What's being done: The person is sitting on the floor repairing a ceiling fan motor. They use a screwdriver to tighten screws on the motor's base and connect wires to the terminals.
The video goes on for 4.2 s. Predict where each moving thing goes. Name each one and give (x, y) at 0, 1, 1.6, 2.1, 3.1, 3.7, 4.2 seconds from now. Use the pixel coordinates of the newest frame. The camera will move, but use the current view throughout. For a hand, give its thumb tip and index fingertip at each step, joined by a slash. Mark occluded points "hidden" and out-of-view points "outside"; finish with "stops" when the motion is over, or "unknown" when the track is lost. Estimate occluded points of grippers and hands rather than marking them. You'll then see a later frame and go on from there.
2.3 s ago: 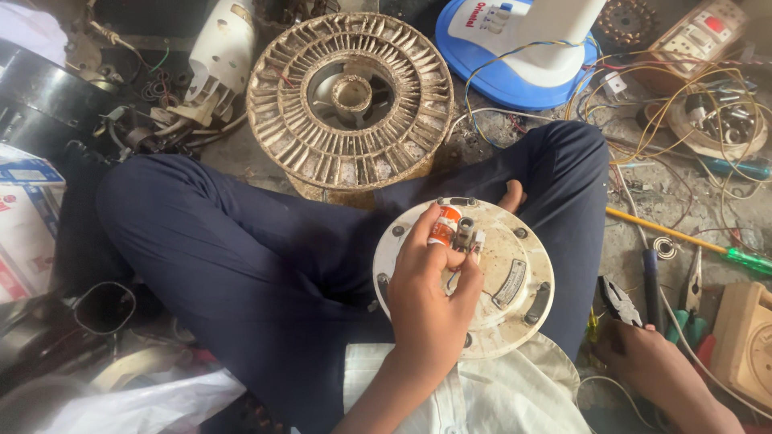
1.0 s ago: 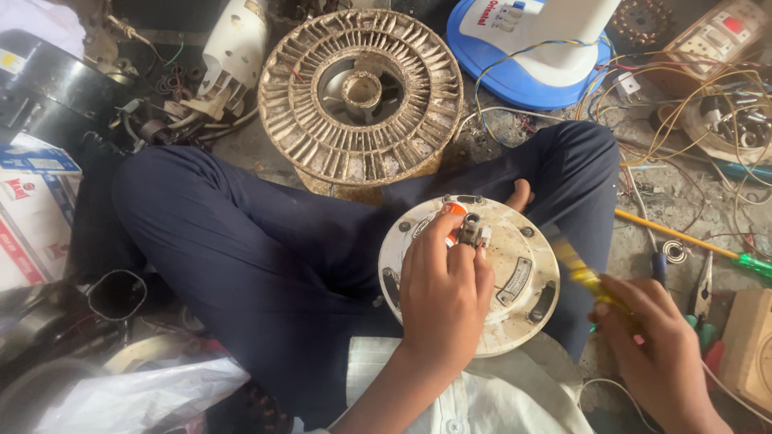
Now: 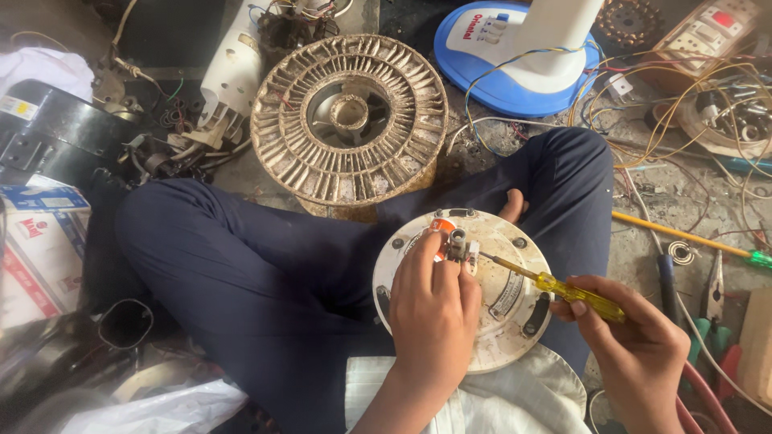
yellow tester screwdriver: (562, 289) (563, 285) (564, 281) (560, 276) (560, 278) (559, 267) (553, 267)
left hand: (465, 268)/(455, 268) (464, 270)/(453, 271) (465, 271)/(453, 270) (461, 268)/(452, 266) (465, 266)/(454, 263) (464, 263)/(452, 255) (465, 262)/(452, 251)
right hand: (580, 306)/(578, 280) (579, 303)/(577, 280) (580, 285)/(585, 257) (580, 281)/(581, 262) (572, 282)/(589, 257) (569, 268)/(590, 250) (563, 272)/(595, 244)

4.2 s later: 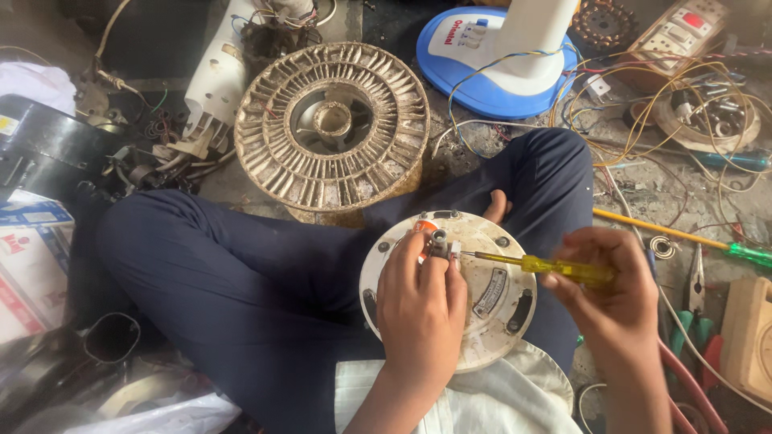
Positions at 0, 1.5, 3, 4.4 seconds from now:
yellow tester screwdriver: (540, 265) (531, 272) (533, 331) (523, 301)
left hand: (452, 263)/(439, 252) (466, 273)/(446, 260) (423, 308)/(425, 292) (447, 306)/(461, 295)
right hand: (550, 271)/(581, 241) (536, 249)/(535, 289) (498, 325)/(497, 316) (479, 303)/(472, 283)

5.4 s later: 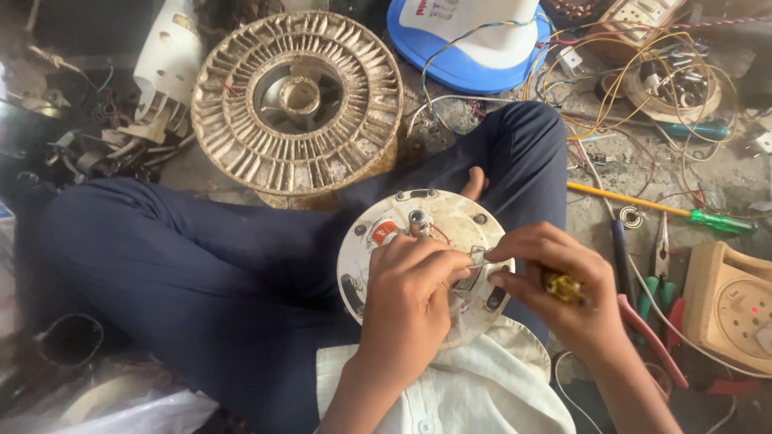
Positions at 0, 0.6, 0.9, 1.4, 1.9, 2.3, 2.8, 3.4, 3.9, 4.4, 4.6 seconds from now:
yellow tester screwdriver: (562, 287) (570, 239) (571, 290) (508, 339) (513, 334) (546, 321) (529, 320) (529, 297) (533, 272) (533, 270) (538, 263)
left hand: (444, 276)/(468, 266) (440, 276)/(465, 270) (440, 278)/(465, 272) (441, 277)/(453, 269) (418, 274)/(439, 263) (447, 278)/(451, 260) (446, 284)/(449, 270) (448, 286)/(449, 271) (449, 279)/(448, 263) stops
right hand: (501, 282)/(502, 256) (523, 252)/(533, 279) (504, 281)/(503, 260) (492, 279)/(490, 263) (490, 270)/(492, 258) (488, 301)/(489, 280) (480, 294)/(479, 274) (482, 272)/(482, 262) (473, 263)/(472, 258) (474, 260)/(476, 254) (477, 255)/(475, 251)

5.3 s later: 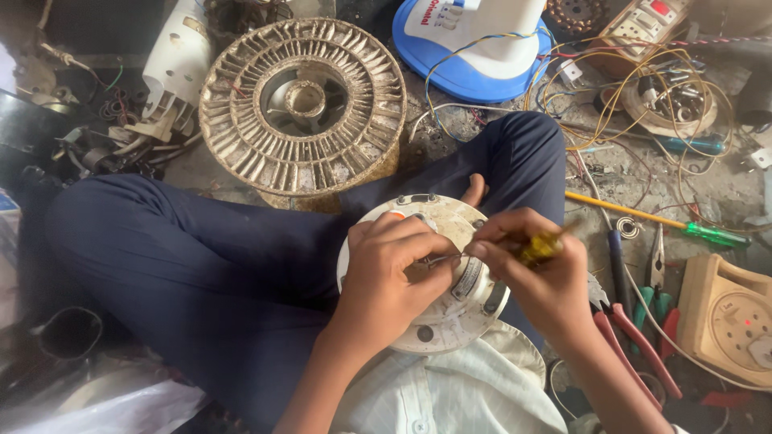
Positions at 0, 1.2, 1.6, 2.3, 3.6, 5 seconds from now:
yellow tester screwdriver: (542, 247) (520, 295) (501, 304) (517, 300) (526, 311) (532, 300)
right hand: (478, 252)/(482, 238) (481, 276)/(481, 251) (479, 269)/(482, 260) (482, 269)/(481, 260) (490, 279)/(493, 259) (488, 278)/(488, 263)

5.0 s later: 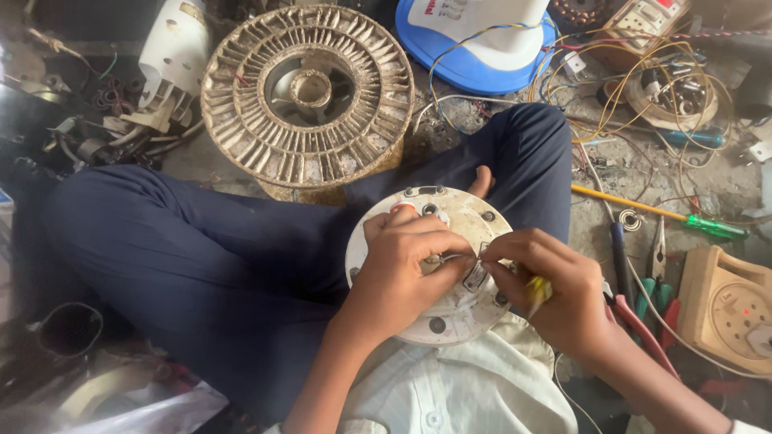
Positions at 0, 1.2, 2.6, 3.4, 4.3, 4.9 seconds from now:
yellow tester screwdriver: (538, 292) (513, 311) (479, 271) (499, 235) (505, 242) (504, 243)
left hand: (468, 269)/(468, 260) (419, 237)/(427, 229) (441, 301)/(439, 284) (430, 272)/(422, 274) (424, 263)/(416, 270) (425, 263)/(418, 264)
right hand: (493, 270)/(495, 254) (496, 262)/(501, 253) (482, 282)/(469, 263) (458, 234)/(450, 228) (461, 240)/(451, 233) (460, 241)/(450, 232)

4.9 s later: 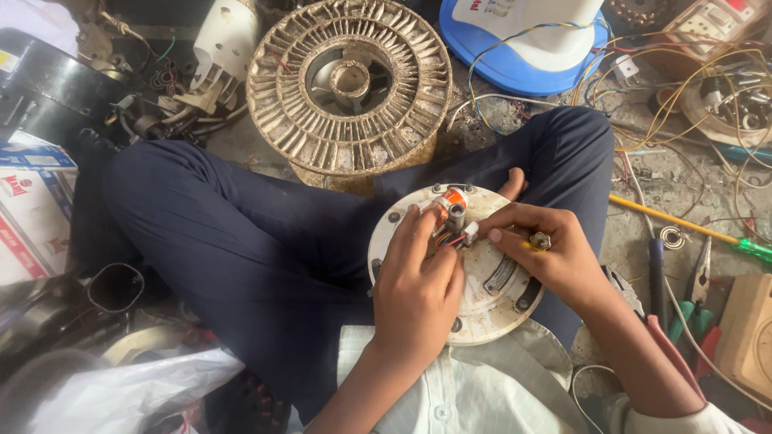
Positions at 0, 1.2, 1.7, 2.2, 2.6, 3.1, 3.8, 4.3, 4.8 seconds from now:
yellow tester screwdriver: (538, 242) (538, 278) (538, 288) (526, 278) (530, 268) (538, 273) stops
left hand: (455, 255)/(448, 255) (455, 253)/(451, 240) stops
right hand: (492, 237)/(482, 227) (534, 296)/(546, 269) (529, 298)/(537, 282) (537, 293)/(539, 300) (533, 278)/(542, 265) (531, 286)/(544, 228) (534, 286)/(542, 226) (538, 280)/(541, 243) (526, 289)/(539, 242)

